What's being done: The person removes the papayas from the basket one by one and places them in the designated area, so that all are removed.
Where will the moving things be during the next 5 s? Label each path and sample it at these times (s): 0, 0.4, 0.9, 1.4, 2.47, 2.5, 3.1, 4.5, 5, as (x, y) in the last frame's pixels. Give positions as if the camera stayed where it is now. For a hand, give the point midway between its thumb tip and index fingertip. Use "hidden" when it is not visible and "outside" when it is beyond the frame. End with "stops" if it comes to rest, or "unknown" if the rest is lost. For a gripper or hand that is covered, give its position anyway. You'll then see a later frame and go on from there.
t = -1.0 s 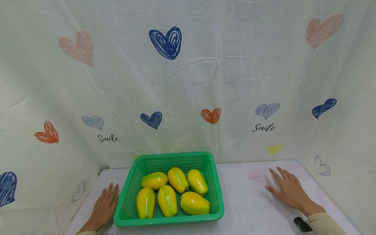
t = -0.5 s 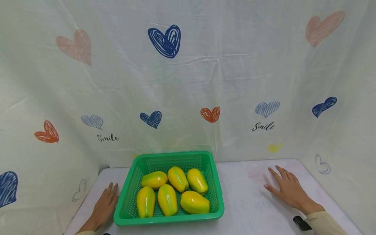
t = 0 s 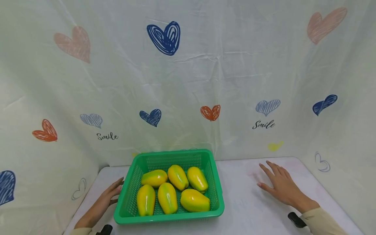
right hand: (259, 177) (250, 176) (238, 177) (220, 182) (196, 197) (196, 198) (191, 204) stops

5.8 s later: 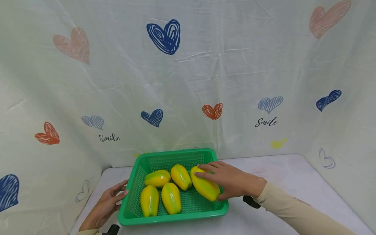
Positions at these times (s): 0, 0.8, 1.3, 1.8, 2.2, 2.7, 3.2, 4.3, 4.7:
yellow-green papaya: (206, 185) (230, 176) (245, 178) (251, 181) (252, 182) (251, 182) (251, 182) (255, 181) (257, 180)
right hand: (204, 190) (230, 179) (245, 182) (250, 183) stops

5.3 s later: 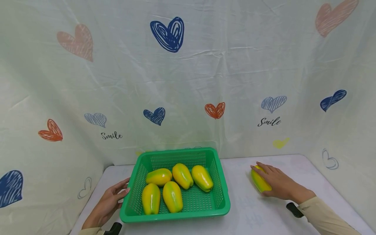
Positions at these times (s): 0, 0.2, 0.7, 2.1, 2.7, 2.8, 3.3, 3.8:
right hand: (255, 183) (256, 184) (250, 177) (206, 175) (198, 178) (198, 179) (197, 183) (197, 184)

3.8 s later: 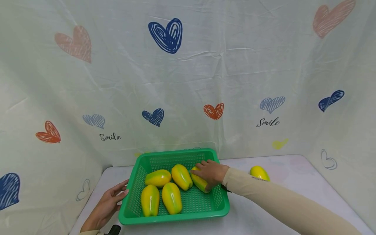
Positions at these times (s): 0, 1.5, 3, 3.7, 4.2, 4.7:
yellow-green papaya: (201, 180) (203, 180) (258, 166) (278, 172) (279, 178) (280, 181)
right hand: (197, 185) (200, 185) (258, 169) (278, 176) (279, 181) (280, 183)

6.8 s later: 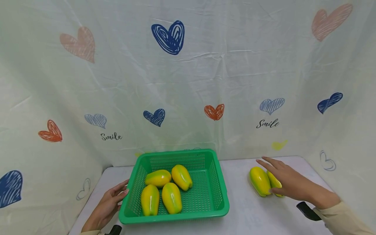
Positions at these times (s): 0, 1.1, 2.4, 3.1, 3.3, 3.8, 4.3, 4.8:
yellow-green papaya: (182, 178) (182, 178) (182, 178) (181, 177) (181, 177) (184, 180) (187, 173) (205, 163)
right hand: (261, 179) (219, 178) (181, 180) (178, 181) (177, 181) (179, 184) (182, 176) (203, 165)

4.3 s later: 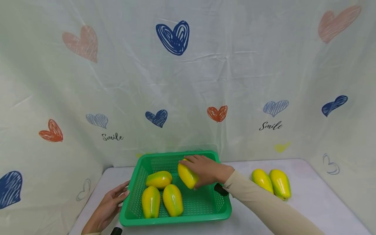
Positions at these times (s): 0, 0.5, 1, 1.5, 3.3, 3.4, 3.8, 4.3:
yellow-green papaya: (189, 174) (208, 165) (233, 166) (241, 178) (244, 187) stops
right hand: (184, 178) (205, 167) (231, 169) (239, 180) (242, 190) stops

